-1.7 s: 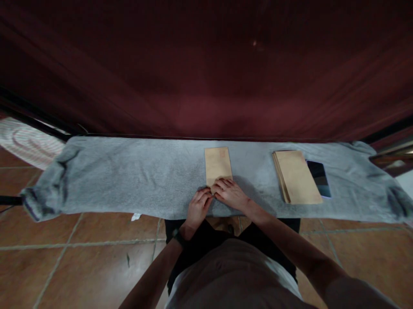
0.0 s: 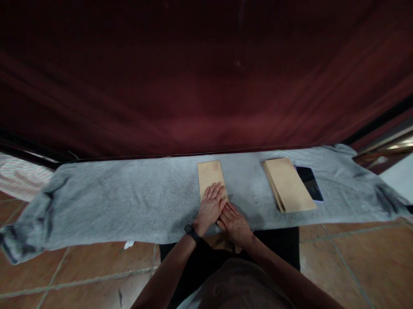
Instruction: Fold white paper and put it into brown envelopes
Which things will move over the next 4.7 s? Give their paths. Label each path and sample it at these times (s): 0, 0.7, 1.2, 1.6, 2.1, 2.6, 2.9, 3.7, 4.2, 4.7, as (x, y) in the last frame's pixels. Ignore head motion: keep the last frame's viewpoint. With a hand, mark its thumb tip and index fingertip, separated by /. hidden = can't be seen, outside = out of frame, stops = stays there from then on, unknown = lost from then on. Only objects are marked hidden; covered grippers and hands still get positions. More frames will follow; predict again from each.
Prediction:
brown paper envelope: (212, 179) (212, 182) (212, 183) (212, 183) (213, 181) (213, 183) (212, 181) (212, 184) (212, 183) (236, 175)
left hand: (224, 200)/(225, 188) (222, 183)/(223, 173) (216, 220)/(216, 203) (217, 225)/(213, 206) (220, 211)/(219, 196) (226, 181)/(224, 171) (221, 210)/(221, 195) (215, 222)/(211, 205) (208, 203)/(205, 197) (230, 199)/(228, 195)
right hand: (218, 222)/(215, 212) (217, 221)/(212, 209) (217, 221)/(213, 209) (217, 221)/(213, 208) (223, 220)/(219, 208) (222, 219)/(217, 207) (222, 220)/(217, 208) (220, 221)/(216, 207) (219, 216)/(214, 202) unknown

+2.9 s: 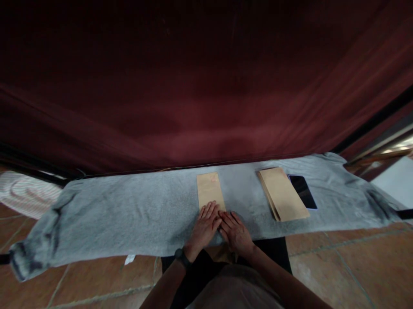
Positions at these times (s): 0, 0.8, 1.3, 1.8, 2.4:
brown paper envelope: (210, 192) (210, 195) (210, 194) (232, 186) (227, 196)
left hand: (219, 221)/(219, 206) (214, 234)/(210, 217) (207, 214)/(203, 209) (227, 210)/(225, 206) (224, 215)/(219, 215)

